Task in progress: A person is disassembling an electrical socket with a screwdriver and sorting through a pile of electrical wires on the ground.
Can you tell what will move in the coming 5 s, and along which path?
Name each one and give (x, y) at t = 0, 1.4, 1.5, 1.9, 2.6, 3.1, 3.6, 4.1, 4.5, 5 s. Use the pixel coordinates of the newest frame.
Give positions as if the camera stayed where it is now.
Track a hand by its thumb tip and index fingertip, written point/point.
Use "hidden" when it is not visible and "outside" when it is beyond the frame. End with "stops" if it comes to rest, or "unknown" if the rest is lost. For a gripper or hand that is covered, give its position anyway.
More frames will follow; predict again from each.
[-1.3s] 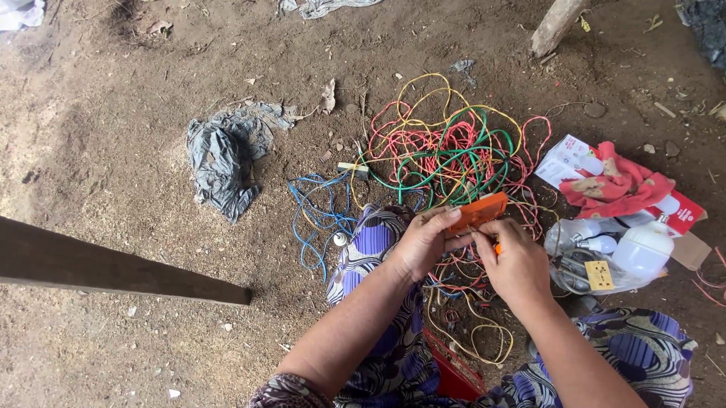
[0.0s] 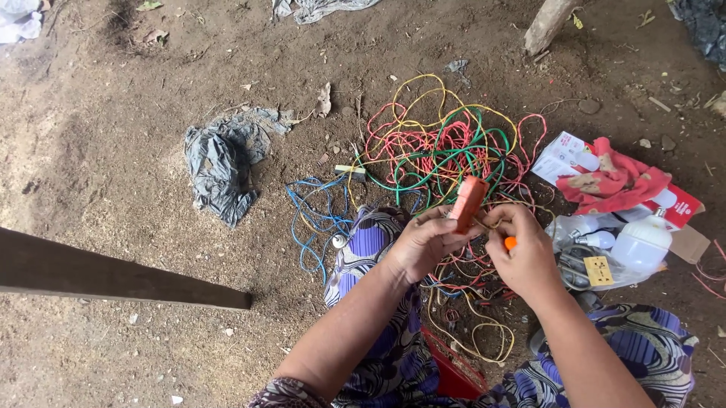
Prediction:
left hand: (458, 222)/(465, 210) (458, 213)/(454, 219) (460, 215)/(456, 219) (473, 235)/(463, 209) (475, 243)/(450, 208) (456, 214)/(460, 217) (449, 208)/(466, 217) stops
right hand: (494, 233)/(493, 216) (479, 240)/(470, 223) (476, 240)/(472, 222) (488, 224)/(483, 219) (484, 237)/(479, 232) (475, 229)/(472, 225) (481, 221)/(478, 212) (480, 227)/(475, 225) (486, 224)/(474, 210) (482, 230)/(476, 223)

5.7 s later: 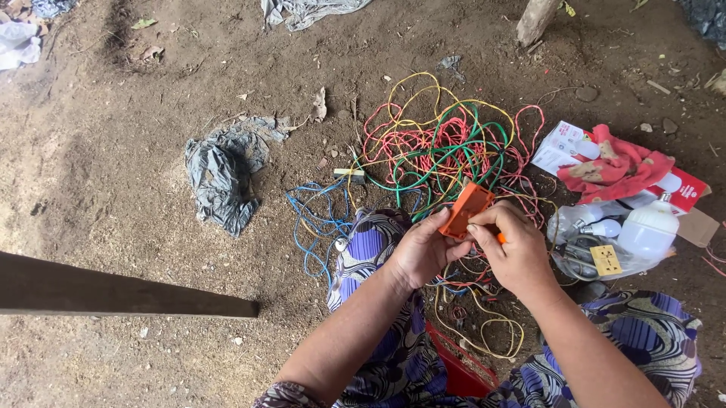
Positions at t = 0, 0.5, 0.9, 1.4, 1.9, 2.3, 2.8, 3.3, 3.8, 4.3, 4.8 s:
orange electrical socket: (465, 211) (452, 199) (460, 202) (455, 200) (460, 206) (463, 207) (459, 210) (461, 203) (470, 204) (470, 206) (453, 198)
yellow electrical wire: (499, 321) (502, 322) (503, 322) (502, 320) (498, 320) (491, 321) (482, 317) (489, 315) (511, 317) (517, 319) (513, 323)
left hand: (447, 209)/(463, 217) (427, 199)/(459, 207) (444, 208)/(454, 209) (451, 218)/(445, 213) (466, 234)/(444, 213) (467, 241)/(444, 212) (469, 243)/(435, 212) (436, 207)/(458, 205) (443, 207)/(467, 210) (441, 210)/(465, 213) (426, 203)/(455, 201)

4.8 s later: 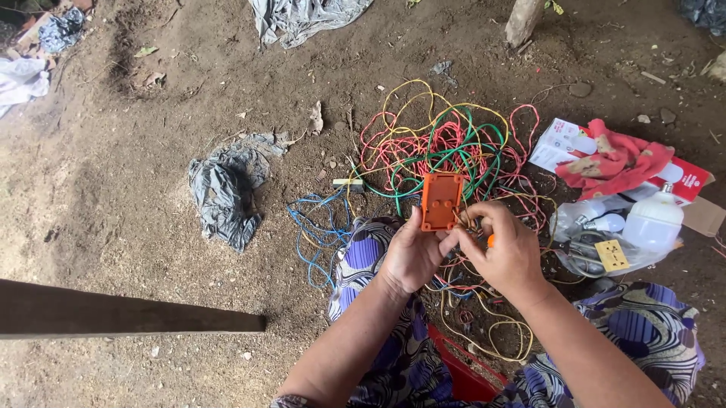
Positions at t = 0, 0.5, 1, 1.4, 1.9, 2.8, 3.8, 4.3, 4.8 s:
orange electrical socket: (441, 202) (446, 203) (441, 204) (444, 202) (446, 205) (438, 210) (453, 217) stops
orange-handled screwdriver: (491, 240) hidden hidden hidden (490, 234) (473, 239) (483, 235) (487, 249) hidden
yellow electrical wire: (506, 323) (505, 320) (502, 318) (504, 319) (500, 321) (479, 317) (478, 318) (480, 317) (485, 317)
left hand: (415, 209)/(444, 205) (428, 214)/(442, 204) (431, 216)/(434, 211) (443, 224)/(435, 210) (448, 233)/(429, 213) (455, 238)/(419, 207) (457, 245)/(432, 213) (456, 243)/(434, 209) (457, 240)/(442, 207)
right hand: (456, 229)/(470, 213) (460, 221)/(459, 218) (451, 224)/(451, 222) (458, 223)/(455, 224) (460, 225)/(454, 226) (446, 227)/(445, 221) (458, 232)/(463, 211) (457, 230)/(450, 222) (469, 232)/(468, 229)

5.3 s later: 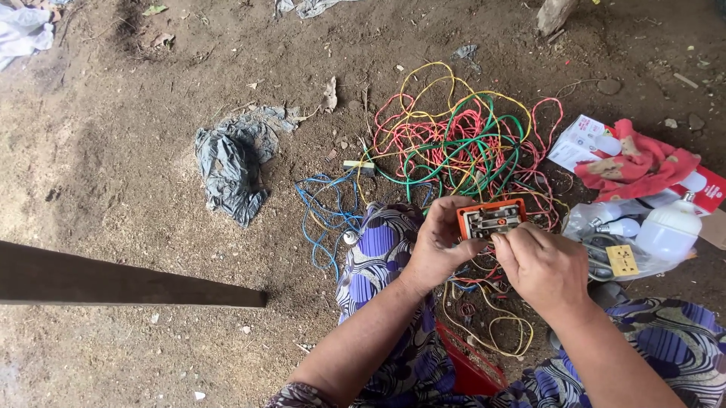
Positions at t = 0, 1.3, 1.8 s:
left hand: (488, 244)/(470, 200) (472, 231)/(468, 193) (470, 229)/(463, 193)
right hand: (495, 237)/(511, 250) (499, 230)/(493, 227) (485, 229)/(485, 226)

